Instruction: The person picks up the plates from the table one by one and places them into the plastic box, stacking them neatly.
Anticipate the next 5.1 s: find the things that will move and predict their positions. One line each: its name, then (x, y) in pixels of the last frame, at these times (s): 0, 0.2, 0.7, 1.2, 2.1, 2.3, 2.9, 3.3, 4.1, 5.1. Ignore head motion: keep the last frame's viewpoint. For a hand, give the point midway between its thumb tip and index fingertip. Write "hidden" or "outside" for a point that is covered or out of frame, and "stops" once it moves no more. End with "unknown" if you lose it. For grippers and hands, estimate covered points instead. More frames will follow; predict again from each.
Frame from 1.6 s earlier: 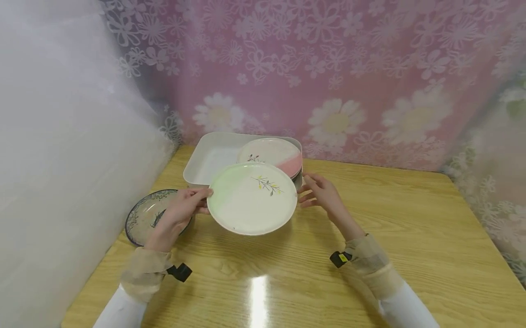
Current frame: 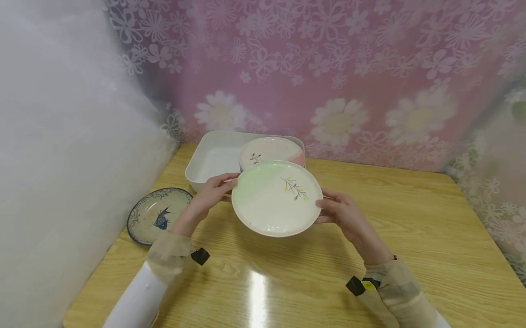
white and green plate with sprig pattern: (277, 198) (274, 188) (279, 157) (277, 158) (275, 159) stops
left hand: (245, 178) (234, 167) (200, 160) (193, 166) (193, 167) (193, 167) (194, 166) (194, 166) (192, 165) (144, 185)
right hand: (320, 195) (318, 185) (316, 163) (312, 163) (308, 164) (308, 165) (308, 160) (307, 160) (308, 172) (308, 173)

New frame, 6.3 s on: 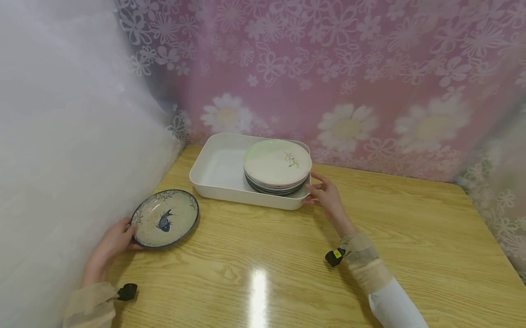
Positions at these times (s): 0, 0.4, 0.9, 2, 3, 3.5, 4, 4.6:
blue-rimmed dish with fish pattern: (165, 218) (164, 218) hidden (255, 202) (278, 238) (283, 233) (292, 192) (286, 157)
right hand: (314, 179) (314, 179) (315, 178) (300, 196) (313, 233) (318, 227) (328, 195) (316, 164)

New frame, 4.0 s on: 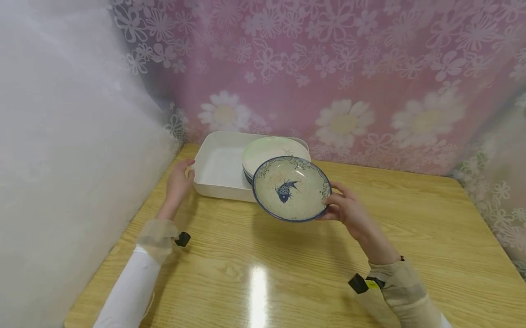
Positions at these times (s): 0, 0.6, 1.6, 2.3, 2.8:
blue-rimmed dish with fish pattern: (292, 189) (284, 154) (278, 157) stops
right hand: (327, 191) (315, 160) (305, 160) stops

